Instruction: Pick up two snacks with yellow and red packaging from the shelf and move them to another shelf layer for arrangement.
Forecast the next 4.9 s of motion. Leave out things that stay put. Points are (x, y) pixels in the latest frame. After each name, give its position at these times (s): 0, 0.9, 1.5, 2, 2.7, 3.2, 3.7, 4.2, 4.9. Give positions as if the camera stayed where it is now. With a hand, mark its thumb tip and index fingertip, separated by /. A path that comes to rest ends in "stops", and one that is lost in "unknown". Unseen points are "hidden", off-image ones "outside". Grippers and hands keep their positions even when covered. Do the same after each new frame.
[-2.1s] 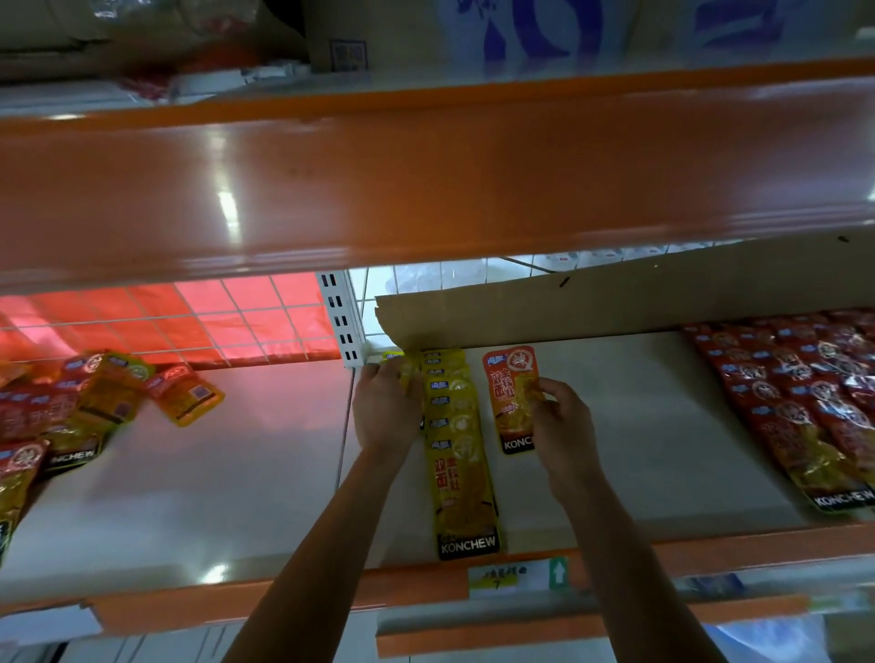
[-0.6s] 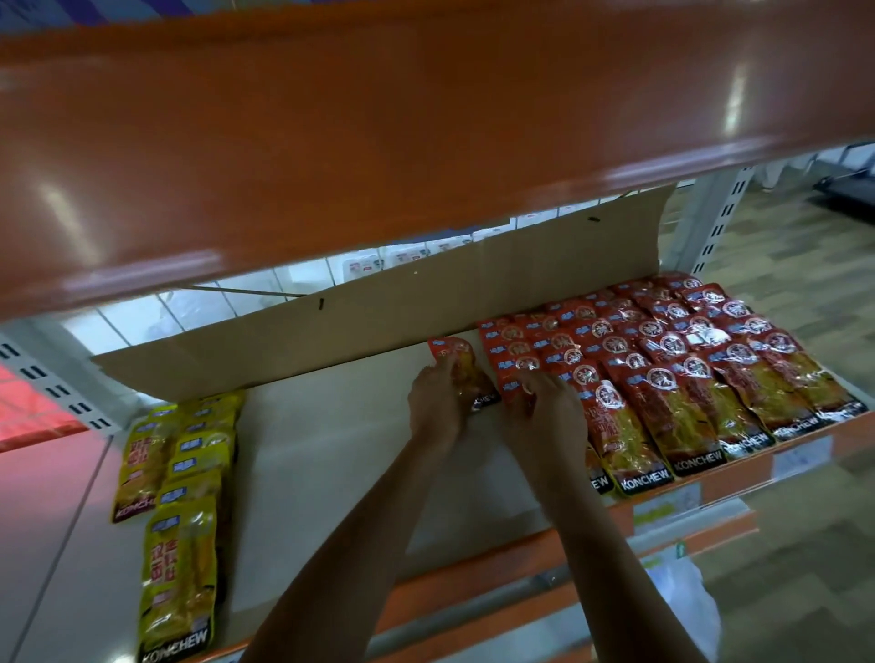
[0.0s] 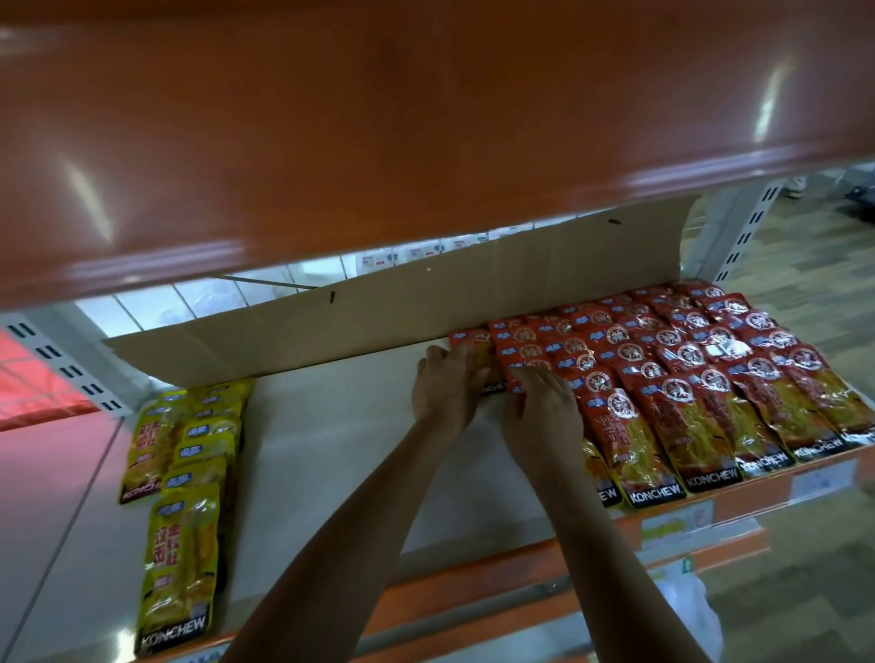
yellow snack packet: outside outside outside outside outside (34, 458) (135, 464) (146, 467) (159, 463)
red snack packet: outside outside outside outside outside (81, 444) (199, 433) (210, 432) (210, 432)
left hand: (484, 366)/(463, 352) (132, 437)/(133, 411) outside outside outside (24, 477)/(16, 461) (118, 477)/(126, 446) (141, 474)/(138, 449) (139, 434)/(150, 435)
right hand: (522, 395)/(513, 370) (156, 451)/(163, 433) outside outside outside (96, 428)/(100, 429) (209, 425)/(223, 412) (225, 426)/(232, 411) (229, 424)/(230, 411)

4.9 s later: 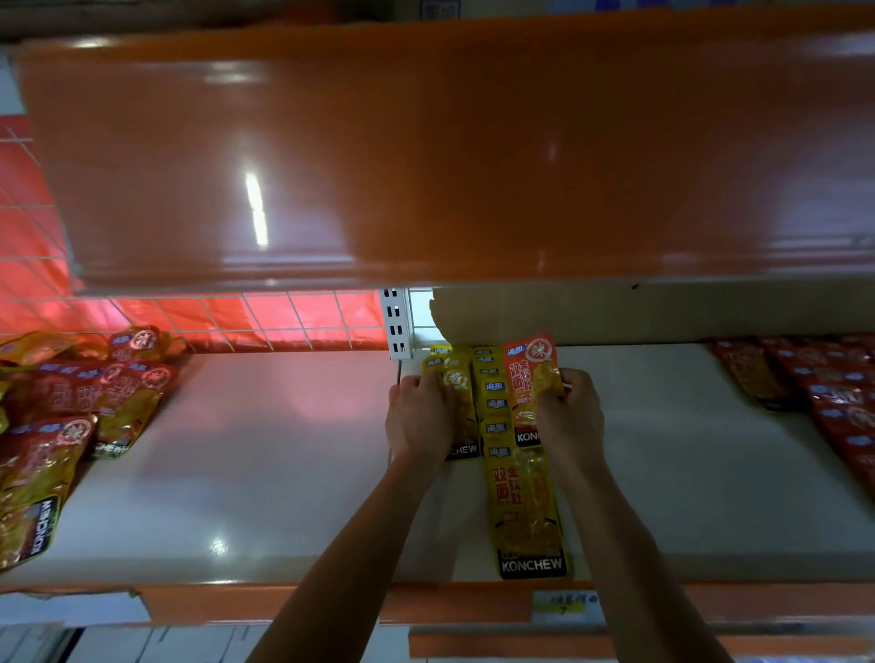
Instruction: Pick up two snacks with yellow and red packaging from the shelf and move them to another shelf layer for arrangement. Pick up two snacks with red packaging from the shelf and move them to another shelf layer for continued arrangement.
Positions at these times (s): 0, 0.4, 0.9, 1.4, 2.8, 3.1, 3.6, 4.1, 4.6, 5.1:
red snack packet: (533, 390) (532, 387) (541, 383) (667, 390) (769, 391) stops
left hand: (442, 378)/(437, 381) (444, 377)/(438, 376) (483, 359)/(472, 342) (657, 388)/(651, 354) (772, 380)/(743, 364) (771, 381)/(744, 369) (706, 379)/(691, 357) (456, 384)/(446, 368) (234, 399)/(207, 376) (117, 413)/(79, 386)
right hand: (545, 386)/(545, 374) (542, 386)/(543, 370) (561, 372)/(558, 362) (697, 376)/(693, 371) (841, 418)/(830, 392) (837, 412)/(830, 384) (722, 399)/(720, 364) (468, 394)/(468, 368) (250, 419)/(261, 383) (147, 420)/(169, 396)

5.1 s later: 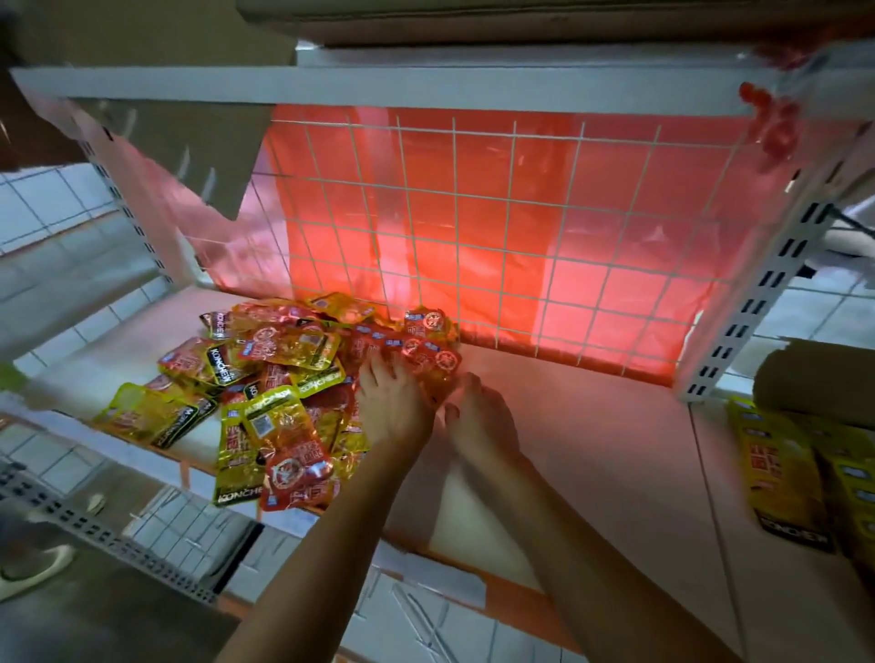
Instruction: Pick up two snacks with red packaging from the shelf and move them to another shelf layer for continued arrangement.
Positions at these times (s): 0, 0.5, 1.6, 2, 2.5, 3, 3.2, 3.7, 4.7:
red snack packet: hidden hidden (578, 407) (736, 437) outside outside outside outside hidden
red snack packet: (432, 369) (436, 362) (630, 379) (822, 458) outside outside outside outside outside
left hand: (421, 387)/(391, 353) (425, 375)/(417, 358) (571, 369)/(570, 402) (727, 398)/(721, 409) outside outside outside outside outside
right hand: (450, 401)/(461, 382) (445, 371)/(464, 341) (613, 398)/(631, 369) (815, 462)/(827, 433) outside outside outside outside outside

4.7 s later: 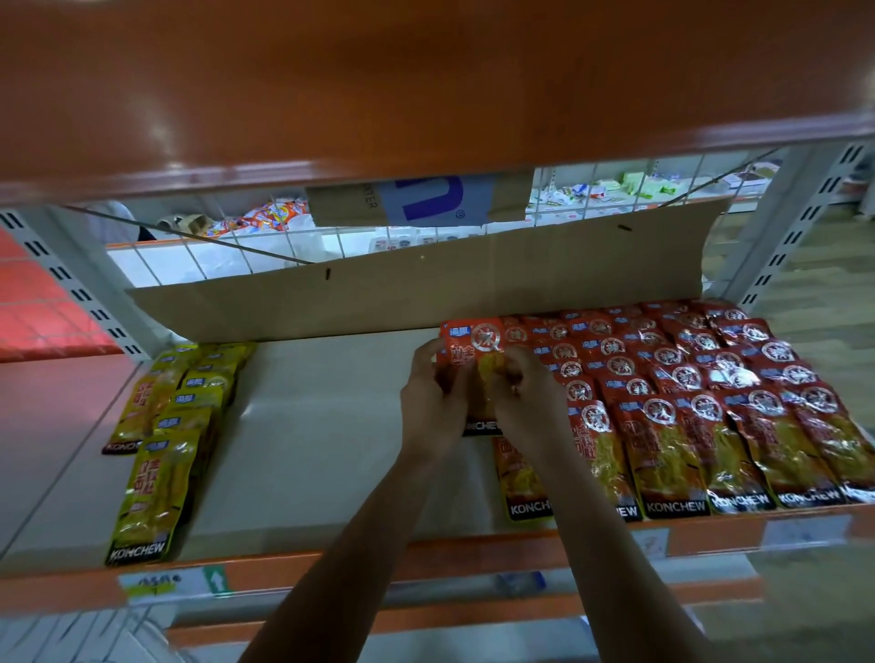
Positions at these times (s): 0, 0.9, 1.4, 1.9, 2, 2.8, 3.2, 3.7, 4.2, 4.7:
red snack packet: (474, 375) (469, 414) (465, 385) hidden hidden hidden hidden hidden hidden hidden
red snack packet: outside outside outside outside outside outside outside outside outside (40, 431)
left hand: (466, 359)/(444, 338) (465, 391)/(441, 380) (389, 384)/(371, 364) (136, 402)/(123, 383) (82, 405)/(74, 385) outside outside outside outside outside
right hand: (497, 371)/(494, 350) (505, 401)/(501, 367) (414, 406)/(408, 370) (161, 442)/(156, 410) (109, 447)/(106, 409) outside outside outside outside outside/(27, 381)

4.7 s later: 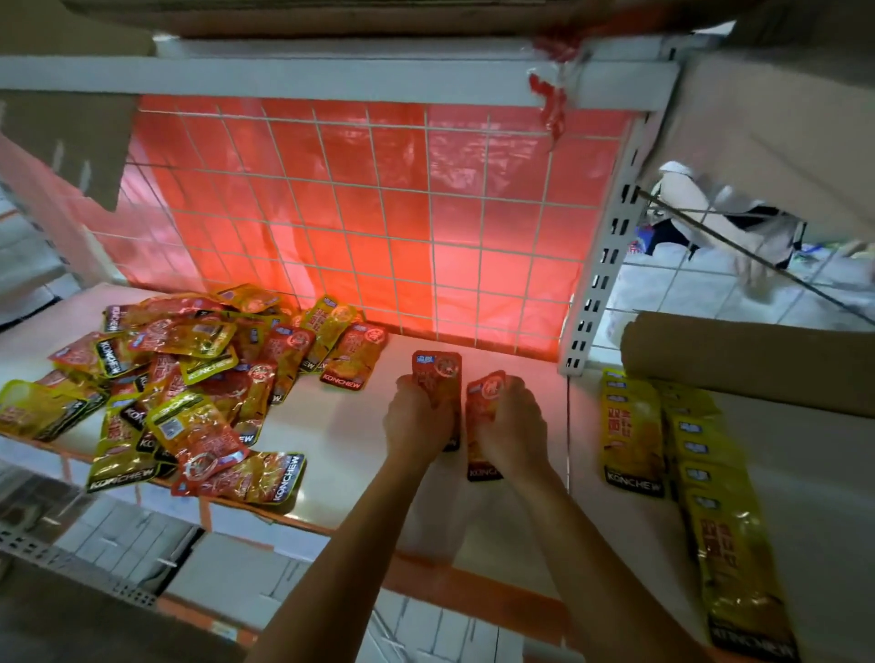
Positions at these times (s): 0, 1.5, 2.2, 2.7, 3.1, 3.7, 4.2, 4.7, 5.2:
red snack packet: (437, 394) outside outside hidden hidden hidden hidden hidden hidden
red snack packet: (485, 424) outside outside outside outside outside outside stops
left hand: (448, 389)/(417, 384) outside outside outside outside outside outside (665, 476)/(643, 446) (421, 433)/(405, 403)
right hand: (472, 402)/(503, 376) outside outside outside outside outside outside (694, 524)/(673, 475) (422, 458)/(428, 421)

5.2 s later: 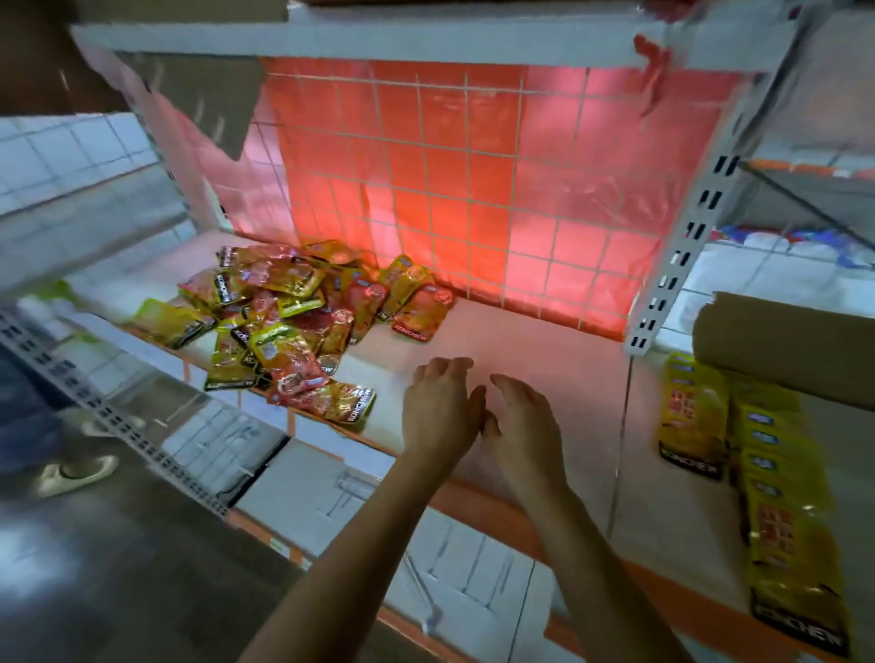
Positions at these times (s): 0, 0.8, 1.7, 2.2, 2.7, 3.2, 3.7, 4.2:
red snack packet: (291, 364) (294, 350) (493, 327) (748, 396) outside outside outside outside
red snack packet: (332, 401) (334, 394) (545, 360) (790, 428) outside outside outside outside
left hand: (479, 381)/(467, 354) (324, 371)/(274, 343) (489, 332)/(487, 336) (709, 378)/(706, 395) outside outside outside outside
right hand: (478, 403)/(487, 372) (332, 392)/(352, 373) (542, 363)/(553, 358) (786, 431)/(795, 422) outside outside outside outside

